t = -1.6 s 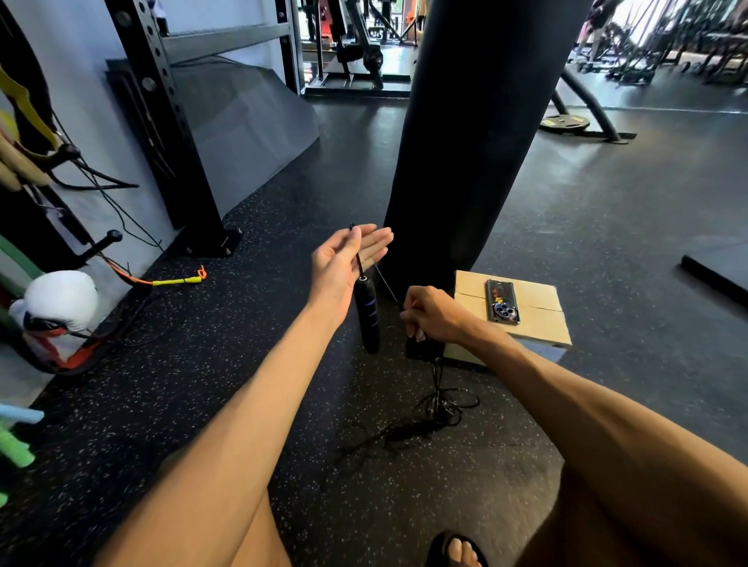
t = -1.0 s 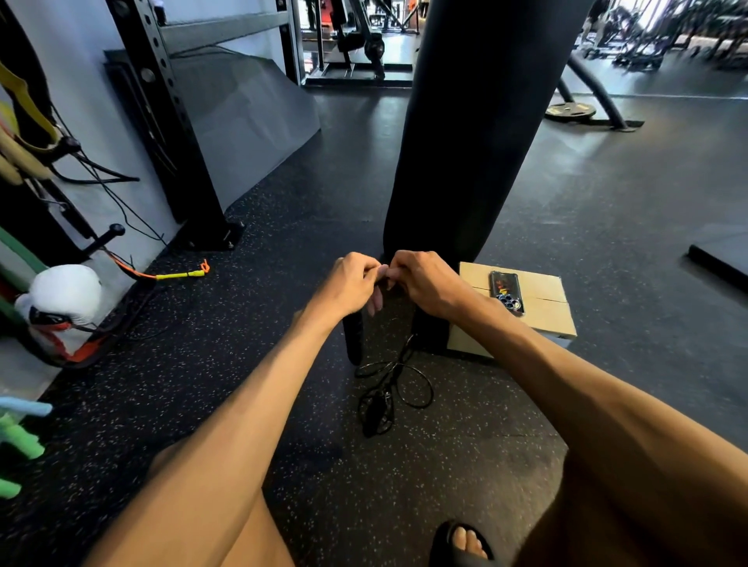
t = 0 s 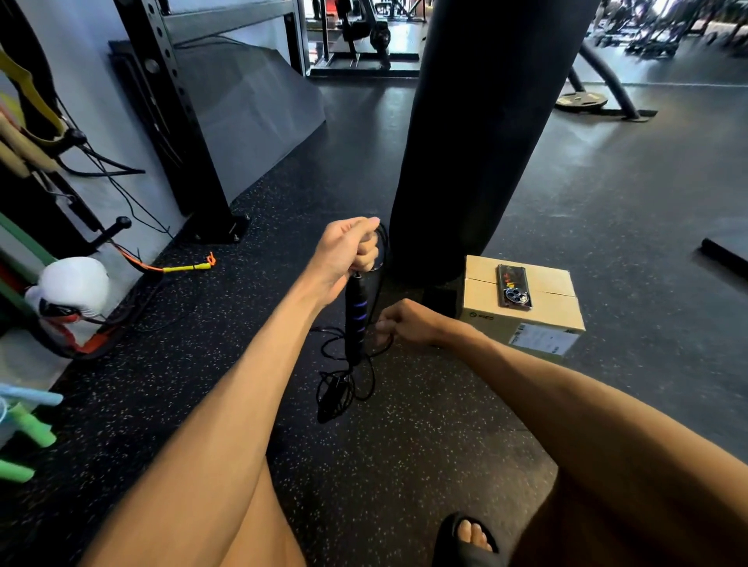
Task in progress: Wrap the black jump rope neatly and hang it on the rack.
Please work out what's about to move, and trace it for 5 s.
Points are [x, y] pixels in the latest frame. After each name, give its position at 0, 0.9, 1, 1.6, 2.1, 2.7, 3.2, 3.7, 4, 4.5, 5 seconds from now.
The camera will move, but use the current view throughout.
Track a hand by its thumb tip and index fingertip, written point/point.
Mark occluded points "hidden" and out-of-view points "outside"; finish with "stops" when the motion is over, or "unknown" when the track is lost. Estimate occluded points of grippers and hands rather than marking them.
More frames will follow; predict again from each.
black jump rope: [356, 327] [382, 292] [388, 293] [368, 263] [361, 249] [364, 265] [363, 260] [366, 238] [368, 241] [392, 241] [391, 236]
left hand: [376, 224]/[353, 236] [400, 278]/[388, 288] [398, 274]/[392, 288] [360, 235]/[372, 246] [339, 233]/[358, 242] [355, 255]/[338, 268] [355, 272]/[350, 275] [373, 247]/[360, 262] [388, 255]/[375, 269] [402, 272]/[389, 269] [391, 268]/[395, 267]
right hand: [377, 324]/[383, 337] [436, 227]/[422, 240] [440, 225]/[423, 238] [404, 328]/[400, 323] [396, 282]/[412, 264] [400, 287]/[410, 269] [404, 267]/[417, 255] [387, 286]/[412, 277] [402, 298]/[411, 292] [423, 257]/[422, 243] [397, 265]/[404, 257]

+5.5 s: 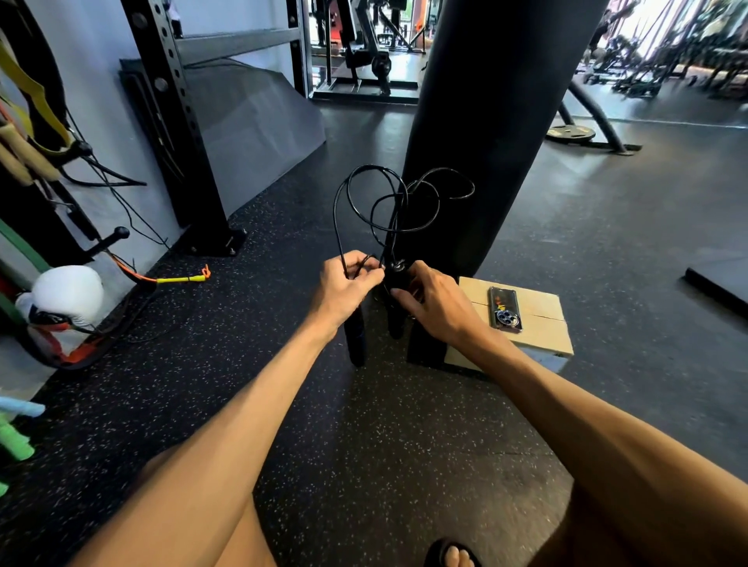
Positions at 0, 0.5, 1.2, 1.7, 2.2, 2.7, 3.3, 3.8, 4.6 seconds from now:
black jump rope: [389, 251] [394, 265] [399, 266] [412, 277] [411, 291] [401, 297] [417, 309] [442, 289] [376, 366]
left hand: [383, 271]/[383, 270] [390, 264]/[377, 284] [397, 280]/[390, 301] [398, 300]/[376, 314] [382, 312]/[375, 326] [366, 310]/[361, 321] [406, 312]/[397, 311] [321, 285]/[315, 301] [269, 275]/[273, 294]
right hand: [393, 289]/[407, 280] [396, 280]/[408, 259] [404, 273]/[401, 280] [447, 246]/[439, 280] [488, 242]/[468, 269] [449, 248]/[451, 255] [436, 251]/[440, 259] [525, 276]/[535, 286] [503, 361]/[508, 354]

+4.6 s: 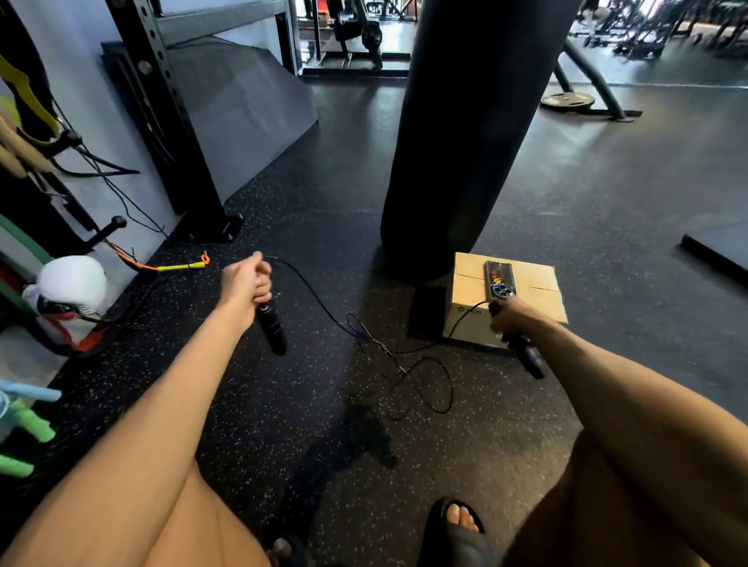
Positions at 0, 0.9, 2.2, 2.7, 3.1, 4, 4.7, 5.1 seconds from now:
black jump rope: [374, 339] [363, 310] [370, 306] [362, 298] [358, 298] [354, 284] [341, 312] [315, 336]
left hand: [266, 256]/[270, 274] [312, 219]/[332, 221] [358, 229]/[341, 255] [337, 209]/[329, 237] [330, 199]/[324, 224] [256, 230]/[257, 245] [186, 262]/[168, 275] [265, 228]/[263, 249]
right hand: [496, 330]/[502, 324] [371, 304]/[380, 319] [382, 251]/[381, 283] [373, 330]/[385, 300] [364, 354]/[371, 329] [411, 307]/[408, 322] [567, 345]/[562, 356] [466, 381]/[470, 387]

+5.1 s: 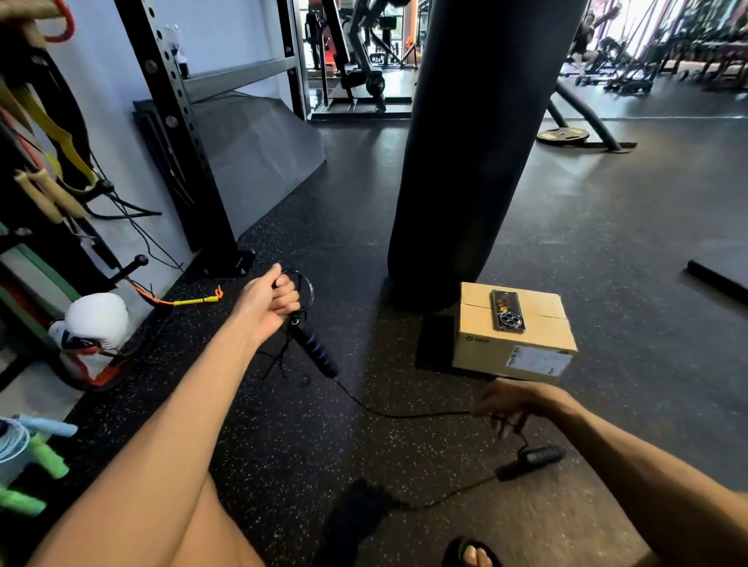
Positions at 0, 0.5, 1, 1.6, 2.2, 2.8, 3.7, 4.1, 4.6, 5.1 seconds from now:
black jump rope: [327, 367] [392, 333] [378, 332] [323, 408] [384, 335] [380, 321] [394, 316] [376, 316] [378, 316] [378, 327]
left hand: [281, 265]/[279, 284] [351, 252]/[333, 275] [264, 271]/[266, 279] [239, 281]/[238, 291] [376, 276]/[374, 296] [334, 256]/[350, 260] [380, 274]/[379, 298] [336, 252]/[353, 258] [366, 269]/[370, 292] [380, 285]/[363, 304]
right hand: [476, 411]/[480, 417] [399, 396]/[403, 367] [473, 351]/[470, 356] [507, 386]/[507, 390] [392, 318]/[387, 315] [396, 335]/[400, 336] [404, 277]/[413, 283] [401, 329]/[410, 323] [386, 308]/[388, 312] [392, 307]/[399, 306]

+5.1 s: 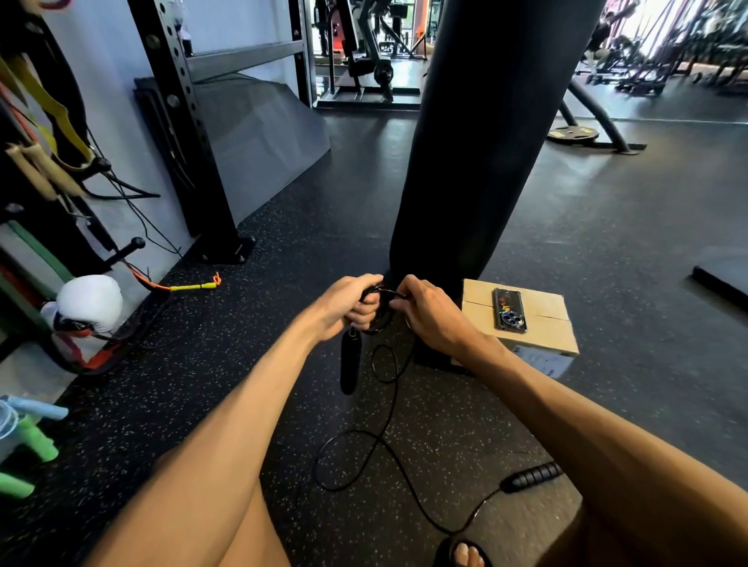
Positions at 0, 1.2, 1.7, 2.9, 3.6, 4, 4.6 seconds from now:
black jump rope: [380, 321] [358, 284] [336, 300] [321, 305] [371, 302] [355, 295] [348, 332]
left hand: [383, 278]/[366, 298] [336, 255]/[326, 272] [297, 250]/[305, 255] [285, 252]/[298, 252] [364, 250]/[354, 269] [331, 230]/[343, 238] [387, 268]/[383, 295]
right hand: [395, 302]/[402, 302] [421, 297]/[420, 296] [409, 308]/[408, 308] [377, 300]/[385, 303] [433, 278]/[436, 277] [413, 296]/[408, 302] [389, 280]/[390, 285]

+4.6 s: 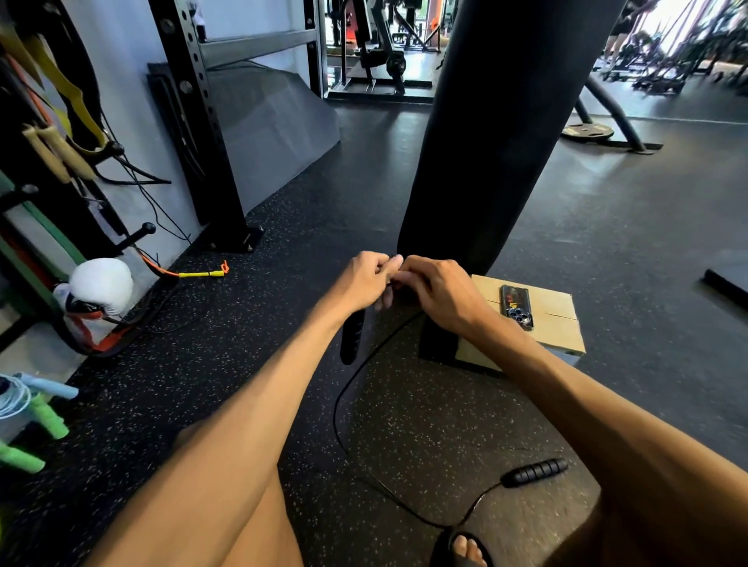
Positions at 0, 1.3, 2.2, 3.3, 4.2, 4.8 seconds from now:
black jump rope: [356, 321] [317, 274] [366, 289] [366, 286] [400, 293] [363, 276]
left hand: [397, 258]/[392, 285] [279, 239]/[275, 257] [365, 248]/[350, 262] [355, 230]/[359, 245] [395, 240]/[386, 266] [343, 222]/[358, 234]
right hand: [399, 271]/[400, 275] [532, 310]/[526, 314] [392, 322]/[394, 302] [403, 311]/[408, 307] [422, 255]/[423, 263] [408, 319]/[415, 319]

